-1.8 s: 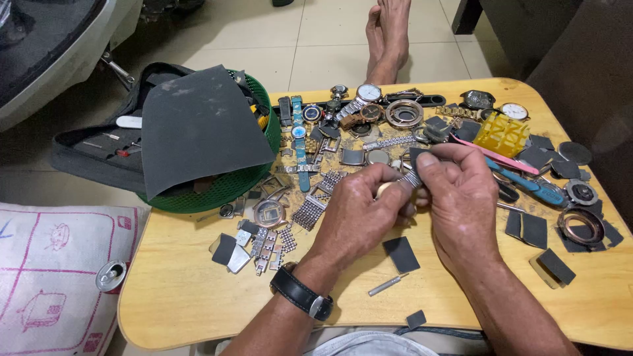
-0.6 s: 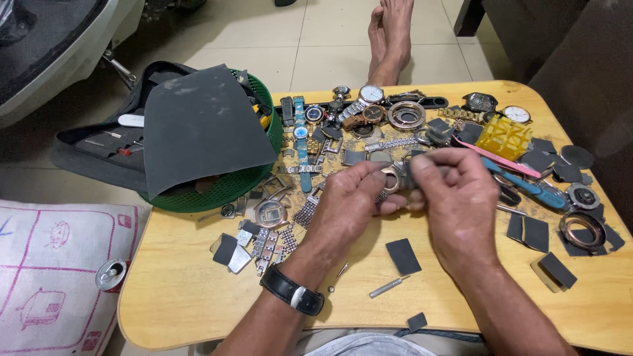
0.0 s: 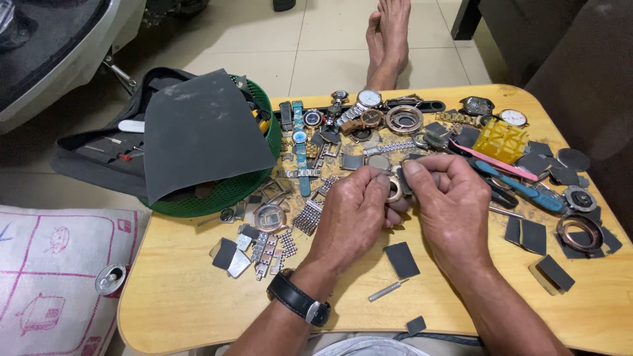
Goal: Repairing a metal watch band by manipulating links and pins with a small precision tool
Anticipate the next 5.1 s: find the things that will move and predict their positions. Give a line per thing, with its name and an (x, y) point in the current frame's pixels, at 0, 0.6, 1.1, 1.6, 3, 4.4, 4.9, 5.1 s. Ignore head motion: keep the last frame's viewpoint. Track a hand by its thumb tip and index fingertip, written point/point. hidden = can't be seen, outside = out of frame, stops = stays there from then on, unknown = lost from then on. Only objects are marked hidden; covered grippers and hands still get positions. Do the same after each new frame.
left hand: (385, 179)/(399, 189) (382, 180)/(398, 190) (400, 196)/(407, 196) (391, 192)/(402, 194) (385, 188)/(400, 197) (386, 185)/(400, 191) (387, 189)/(403, 184) (388, 192)/(403, 182)

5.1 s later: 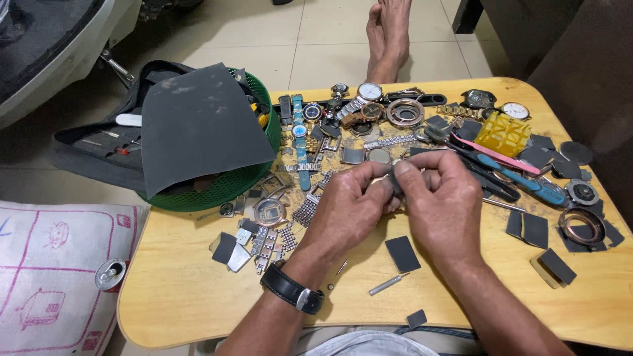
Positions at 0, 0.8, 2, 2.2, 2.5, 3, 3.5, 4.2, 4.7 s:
gold watch case with silver link band: (390, 182) (389, 182) (387, 197) (386, 197) (389, 194) (394, 189) (390, 187) stops
right hand: (404, 166)/(408, 164) (403, 163)/(407, 161) (404, 172)/(412, 169) (405, 171)/(413, 168) (412, 164)/(419, 162) (417, 162)/(420, 163) (417, 161)/(418, 160) (413, 164)/(416, 162) (410, 166)/(412, 165)

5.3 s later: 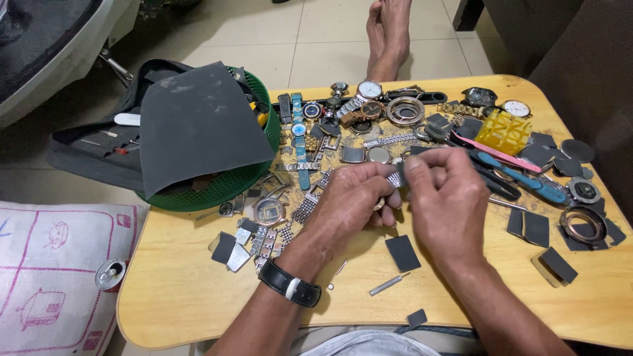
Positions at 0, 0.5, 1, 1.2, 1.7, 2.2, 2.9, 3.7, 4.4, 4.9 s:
left hand: (384, 190)/(400, 179) (381, 186)/(394, 179) (382, 184)/(397, 181) (396, 182)/(402, 181) (393, 182)/(404, 179) (384, 173)/(398, 169) (397, 180)/(402, 188) (387, 184)/(401, 187) (383, 174)/(397, 175) (394, 183)/(405, 188)
right hand: (422, 162)/(422, 160) (412, 164)/(416, 162) (417, 165)/(421, 163) (422, 159)/(424, 160) (415, 165)/(419, 164) (411, 167)/(415, 166) (416, 161)/(421, 162) (416, 168)/(427, 155) (410, 167)/(420, 151) (415, 163)/(423, 154)

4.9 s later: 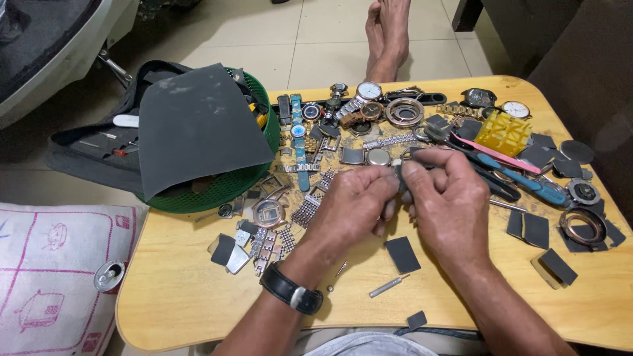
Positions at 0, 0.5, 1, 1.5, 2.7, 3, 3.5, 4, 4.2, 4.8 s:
gold watch case with silver link band: (390, 188) (386, 193) (386, 190) (385, 190) (401, 181) (397, 183) (393, 186) (387, 196) stops
left hand: (392, 185)/(403, 190) (383, 180)/(399, 188) (382, 175)/(394, 187) (382, 175)/(392, 188) (388, 183)/(403, 188) (388, 186)/(406, 189) (385, 183)/(400, 179) (383, 179)/(400, 179) (385, 180)/(399, 176) (381, 182)/(399, 184)
right hand: (413, 165)/(420, 157) (414, 167)/(420, 164) (409, 166)/(418, 166) (410, 165)/(419, 164) (420, 158)/(428, 156) (416, 159)/(420, 158) (409, 165)/(411, 164) (404, 167)/(410, 161) (404, 165)/(414, 156) (397, 171)/(403, 166)

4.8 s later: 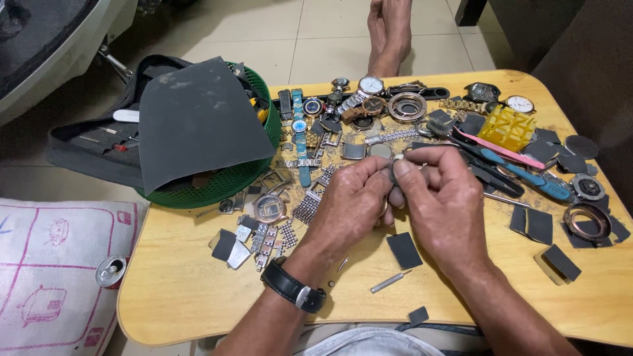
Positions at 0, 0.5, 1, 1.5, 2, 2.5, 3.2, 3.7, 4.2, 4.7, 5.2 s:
gold watch case with silver link band: (388, 191) (391, 185) (391, 189) (394, 192) (392, 190) (392, 187) (400, 194) (396, 193) (388, 189) (399, 188) (400, 188)
small folded piece of dark sandpaper: (393, 173) (402, 166) (400, 170) (394, 174) (400, 171) (405, 166) (398, 176) (401, 173) (399, 172) (401, 172) (399, 180)
left hand: (386, 175)/(404, 177) (386, 178)/(404, 168) (389, 178)/(406, 169) (391, 181)/(407, 182) (389, 173)/(403, 175) (388, 181)/(407, 169) (393, 183)/(406, 184) (391, 179)/(409, 177) (387, 173)/(403, 167) (398, 188)/(411, 167) (393, 191)/(402, 173)
right hand: (402, 163)/(408, 158) (415, 158)/(420, 153) (410, 160)/(422, 151) (405, 164)/(420, 150) (410, 160)/(417, 156) (414, 159)/(422, 151) (403, 166)/(430, 148) (411, 163)/(423, 154) (410, 164)/(421, 158) (407, 162)/(421, 149) (412, 170)/(426, 148)

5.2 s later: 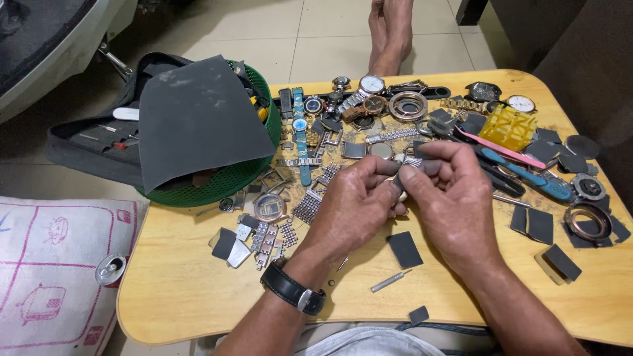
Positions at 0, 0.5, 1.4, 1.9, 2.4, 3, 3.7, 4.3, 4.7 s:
gold watch case with silver link band: (400, 188) (405, 186) (412, 177) (413, 180) (400, 177) (403, 172) (410, 178) (413, 152) (410, 143)
small folded piece of dark sandpaper: (399, 180) (414, 164) (420, 156) (421, 157) (406, 177) (406, 177) (415, 163) (417, 157) (416, 143)
left hand: (393, 191)/(402, 172) (399, 188)/(409, 178) (411, 186)/(415, 184) (403, 194)/(419, 187) (390, 180)/(404, 190) (395, 179)/(409, 191) (400, 182)/(415, 196) (409, 159)/(419, 169) (411, 154)/(422, 168)
right hand: (411, 170)/(426, 148) (421, 156)/(436, 147) (426, 152)/(438, 147) (421, 153)/(436, 142) (406, 163)/(413, 151) (411, 163)/(429, 141) (426, 151)/(436, 142) (421, 158)/(436, 129) (424, 138)/(428, 121)

